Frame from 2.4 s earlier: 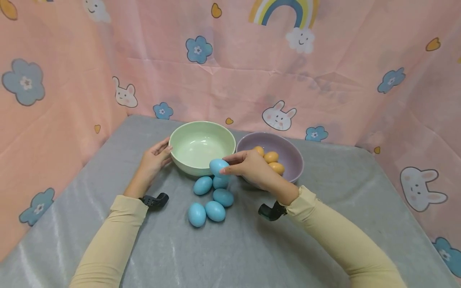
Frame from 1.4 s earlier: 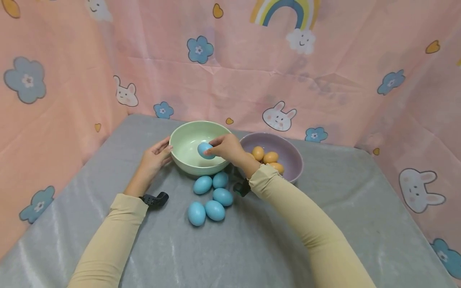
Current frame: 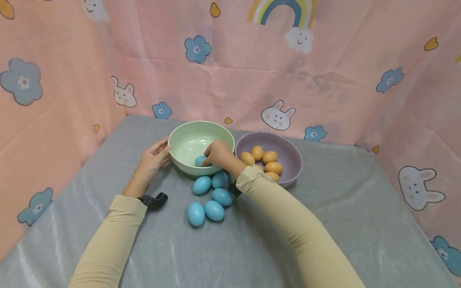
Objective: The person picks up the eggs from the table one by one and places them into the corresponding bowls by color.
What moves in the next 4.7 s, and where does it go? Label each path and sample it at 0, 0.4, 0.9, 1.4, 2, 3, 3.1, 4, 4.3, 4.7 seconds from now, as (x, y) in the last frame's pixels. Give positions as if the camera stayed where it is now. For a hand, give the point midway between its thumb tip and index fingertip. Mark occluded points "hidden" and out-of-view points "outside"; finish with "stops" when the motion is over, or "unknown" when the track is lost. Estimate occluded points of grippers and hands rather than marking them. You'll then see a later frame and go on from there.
blue egg: (202, 162) (209, 150) stops
blue egg: (223, 197) (223, 197) (223, 197) (223, 197) (223, 197) (222, 196) (222, 196) (222, 166) (218, 159) (214, 149)
right hand: (209, 160) (210, 155) (221, 166) (232, 180) (235, 188) (230, 194) (230, 194) (229, 163) (226, 156) (222, 147)

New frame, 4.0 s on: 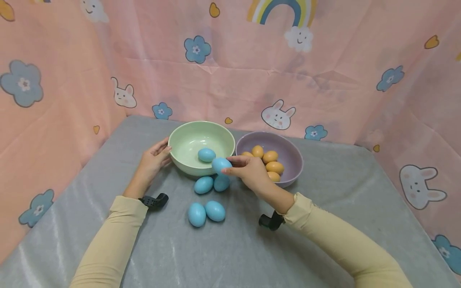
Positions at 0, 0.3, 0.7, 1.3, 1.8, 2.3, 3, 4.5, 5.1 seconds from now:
blue egg: (222, 166) (218, 159) (214, 149) (207, 150) (205, 149) (206, 154) stops
right hand: (229, 164) (226, 156) (222, 147) (214, 148) (212, 148) (212, 153) (214, 157) (233, 179) (233, 182)

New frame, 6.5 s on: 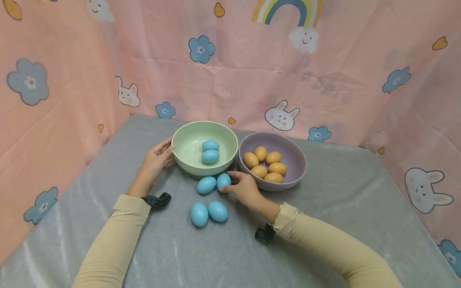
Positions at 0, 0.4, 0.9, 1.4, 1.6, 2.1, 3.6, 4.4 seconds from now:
blue egg: (224, 182) (224, 182) (223, 173) (217, 161) (216, 155) (210, 148) (195, 153) (195, 157)
right hand: (230, 179) (231, 179) (230, 169) (225, 158) (222, 152) (217, 145) (201, 151) (201, 156)

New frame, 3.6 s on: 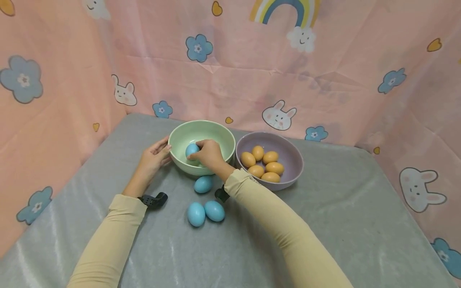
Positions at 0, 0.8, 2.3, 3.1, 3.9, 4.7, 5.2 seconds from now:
right hand: (198, 150) (198, 156) (216, 164) (225, 193) (225, 205) stops

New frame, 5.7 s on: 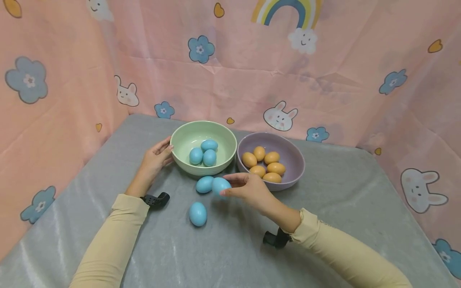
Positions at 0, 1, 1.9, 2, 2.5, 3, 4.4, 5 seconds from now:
blue egg: (221, 187) (218, 149) (214, 142) (214, 142) (213, 145) (208, 150) (207, 154) (207, 154)
right hand: (228, 185) (224, 146) (220, 140) (220, 140) (219, 143) (215, 149) (212, 194) (208, 211)

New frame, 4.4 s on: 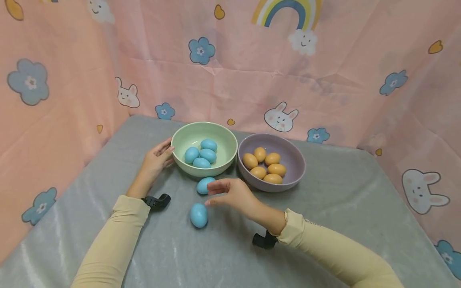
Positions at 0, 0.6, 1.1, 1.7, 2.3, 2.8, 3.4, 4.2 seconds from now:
blue egg: (199, 216) (199, 216) (198, 215) (197, 216) (202, 193) (211, 170) (220, 151) (219, 148)
right hand: (212, 195) (208, 212) (207, 213) (205, 212) (210, 192) (218, 168) (226, 149) (226, 146)

